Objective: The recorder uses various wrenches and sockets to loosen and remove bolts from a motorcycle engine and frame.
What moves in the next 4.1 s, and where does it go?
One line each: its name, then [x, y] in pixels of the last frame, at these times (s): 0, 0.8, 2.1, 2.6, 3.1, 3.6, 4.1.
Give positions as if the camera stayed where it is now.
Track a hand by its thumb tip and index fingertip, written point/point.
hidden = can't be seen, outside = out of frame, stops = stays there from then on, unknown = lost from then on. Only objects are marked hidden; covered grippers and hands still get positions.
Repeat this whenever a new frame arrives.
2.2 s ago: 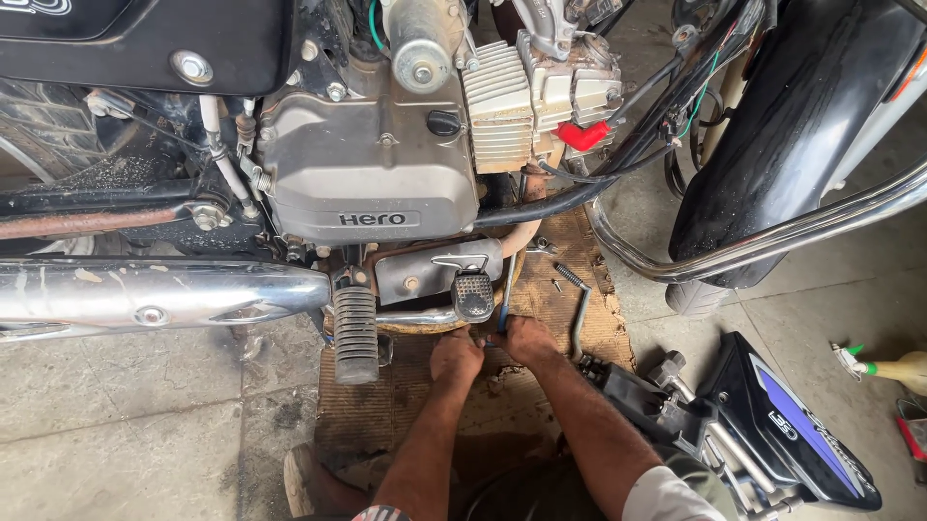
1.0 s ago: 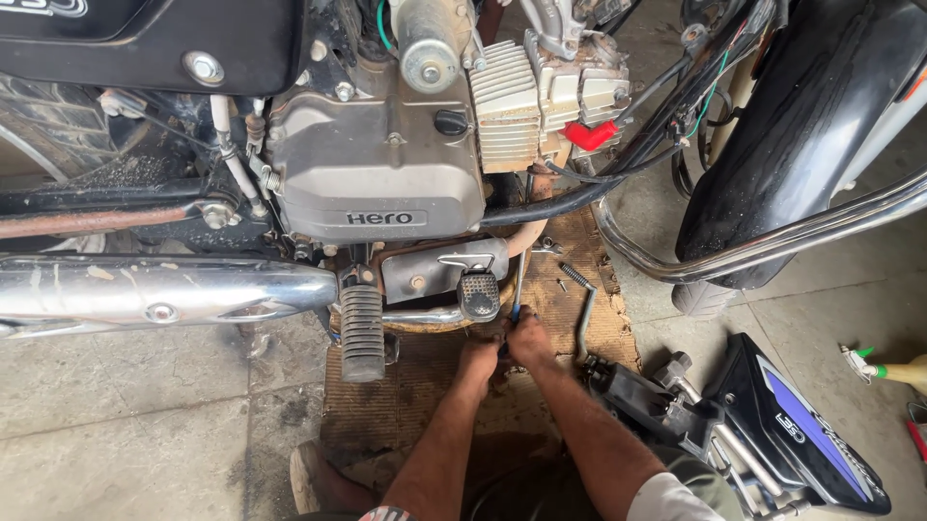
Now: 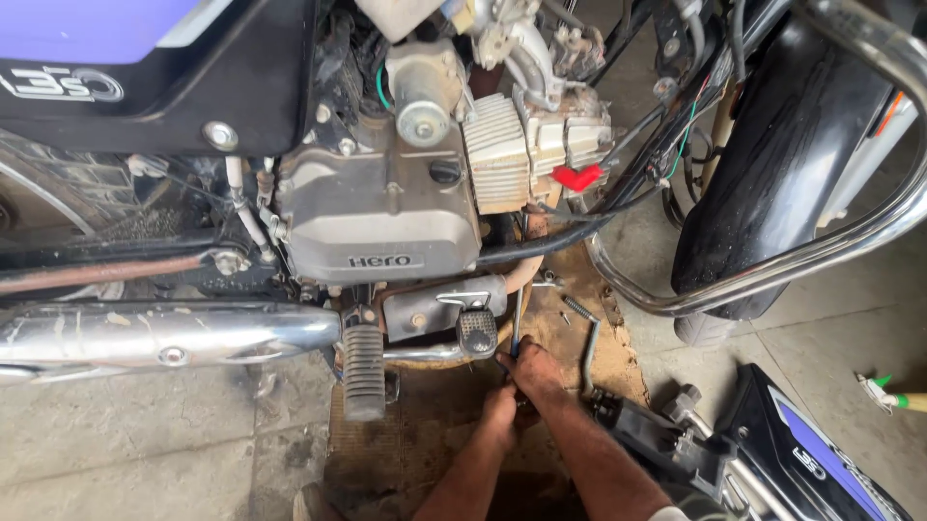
T-handle socket wrench with blue grip: [517, 321] [515, 324] [513, 321] [544, 314] [503, 368] [431, 397] [440, 414]
left hand: [516, 375]/[529, 380] [508, 374]/[505, 364] [482, 370]/[477, 371] [502, 374]/[502, 378] [448, 407]/[436, 404] [378, 433]/[360, 433] [397, 438]/[374, 446]
right hand: [498, 354]/[522, 350] [510, 362]/[522, 356] [501, 358]/[514, 348] [503, 362]/[507, 353] [599, 311]/[584, 311] [564, 349]/[558, 350] [509, 374]/[515, 366]

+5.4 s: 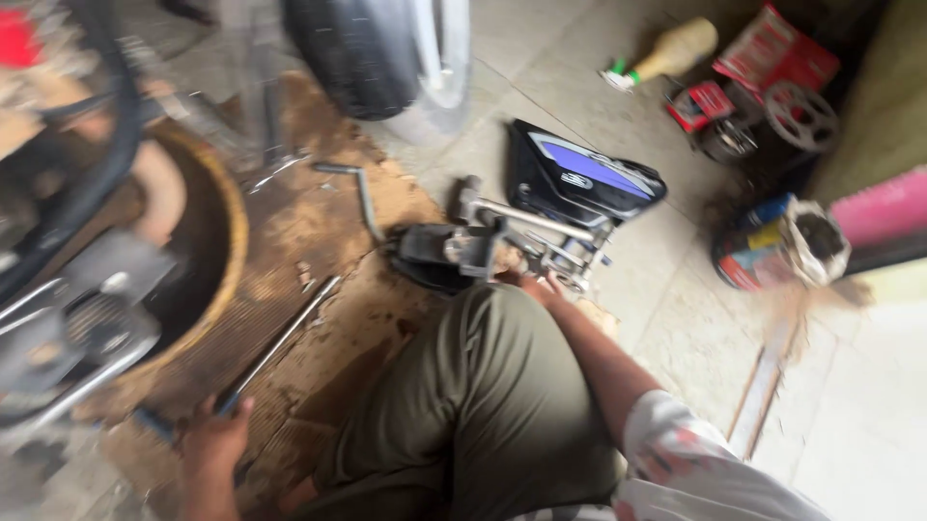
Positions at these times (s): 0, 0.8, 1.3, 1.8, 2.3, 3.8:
T-handle socket wrench with blue grip: [272, 352] [245, 355] [235, 360] [255, 346] [258, 344] [282, 321]
steel ring spanner: hidden [563, 334] [544, 327] [613, 323] [595, 291] [408, 285]
left hand: [251, 400]/[208, 393] [236, 430]/[198, 435] [232, 435]/[189, 434] [249, 414]/[207, 411] [248, 408]/[204, 402] outside
right hand: [500, 285]/[508, 262] [605, 291]/[601, 290] [560, 342]/[558, 323] [653, 337]/[652, 339] [637, 313]/[632, 319] [454, 326]/[447, 316]

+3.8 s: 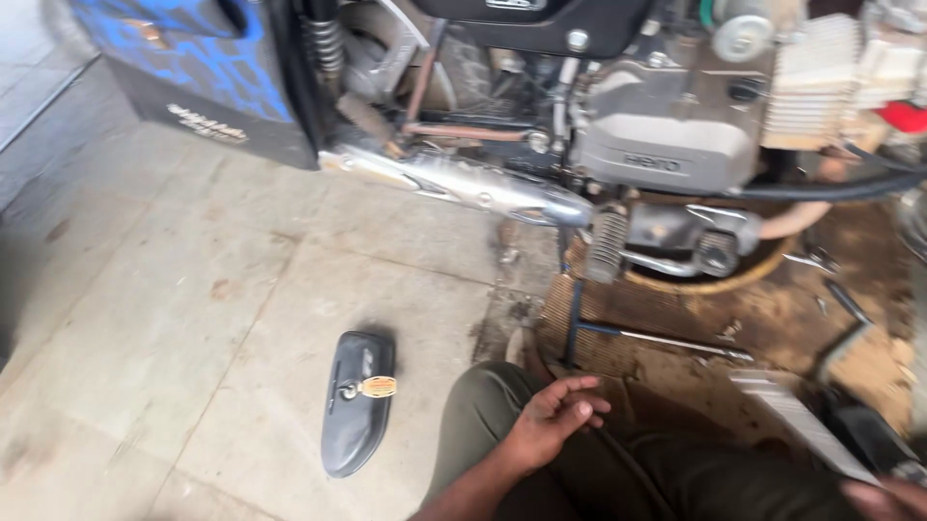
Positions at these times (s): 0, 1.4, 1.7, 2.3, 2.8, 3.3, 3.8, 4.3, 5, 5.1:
steel ring spanner: [804, 426] hidden [639, 246] [475, 100] [401, 78] [381, 77] [364, 78] [385, 82] stops
left hand: [582, 400]/[589, 377] [351, 135]/[351, 133] [389, 131]/[387, 106] [407, 133]/[407, 115] [408, 136]/[409, 116] [406, 133]/[407, 117] [408, 137]/[406, 124] [404, 137]/[403, 129] [404, 135]/[402, 124] [406, 135]/[405, 120]

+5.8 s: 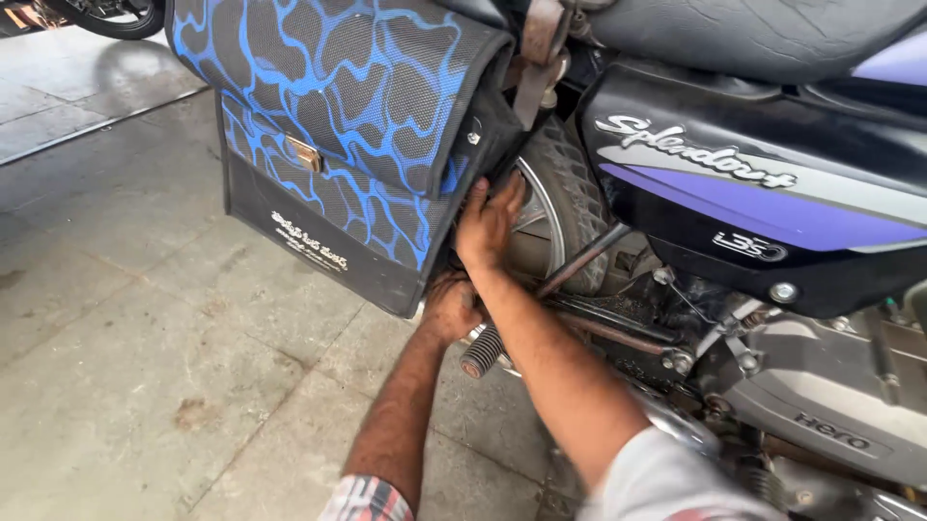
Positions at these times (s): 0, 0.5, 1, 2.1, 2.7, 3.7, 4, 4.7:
steel ring spanner: [477, 236] [470, 231] [503, 248] [524, 248] [492, 247] [472, 236] [534, 273] [514, 271]
right hand: [480, 178]/[514, 166] [470, 247]/[479, 233] [496, 249]/[502, 232] [509, 262]/[512, 255] [478, 261]/[490, 257] [468, 251]/[475, 251] [516, 274]/[514, 268] [501, 271]/[498, 266]

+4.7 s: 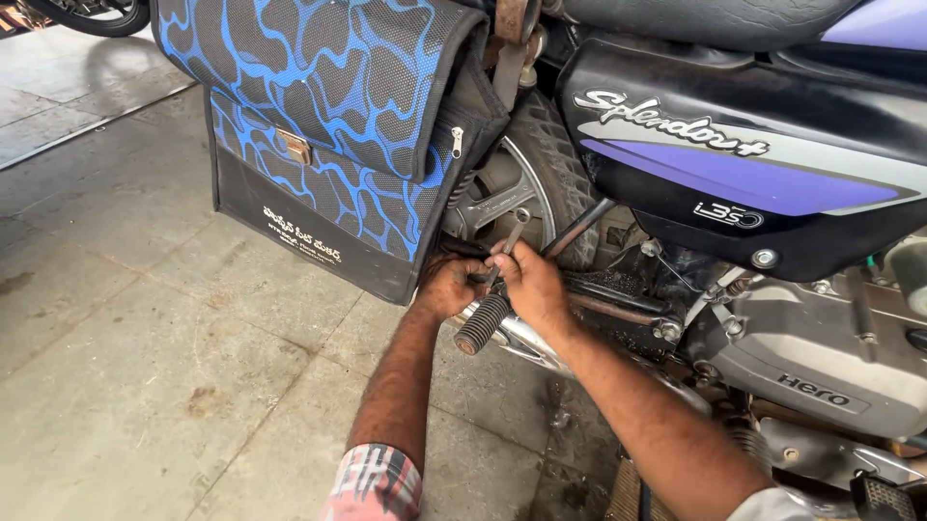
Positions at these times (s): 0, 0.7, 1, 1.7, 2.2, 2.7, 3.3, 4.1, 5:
steel ring spanner: [505, 252] [497, 240] [463, 223] [474, 237] [474, 243] [463, 210] [449, 227] [441, 216] [433, 235]
left hand: [488, 294]/[487, 271] [488, 296]/[485, 275] [483, 293]/[480, 271] [492, 291]/[491, 265] [481, 290]/[480, 264] [486, 278]/[486, 256] [483, 278]/[478, 262] [485, 288]/[477, 253] [480, 281]/[475, 262]
right hand: [492, 253]/[490, 247] [490, 250]/[488, 248] [466, 239]/[473, 235] [510, 278]/[490, 270] [488, 277]/[496, 282] stops

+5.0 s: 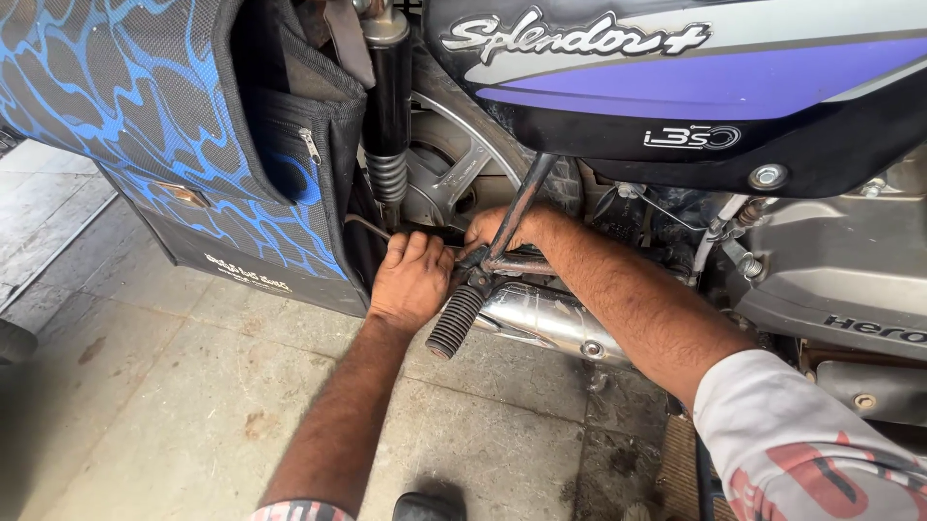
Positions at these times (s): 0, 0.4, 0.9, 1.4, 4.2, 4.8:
steel ring spanner: [385, 236] [413, 235] [457, 233] [427, 207] [500, 456] [532, 424]
left hand: [451, 272]/[442, 252] [448, 270]/[443, 255] [455, 270]/[447, 268] [455, 255]/[447, 248] outside [531, 475]/[534, 460]
right hand: [461, 258]/[481, 260] [470, 261]/[470, 257] [475, 244]/[481, 252] [468, 252]/[478, 253] outside unknown

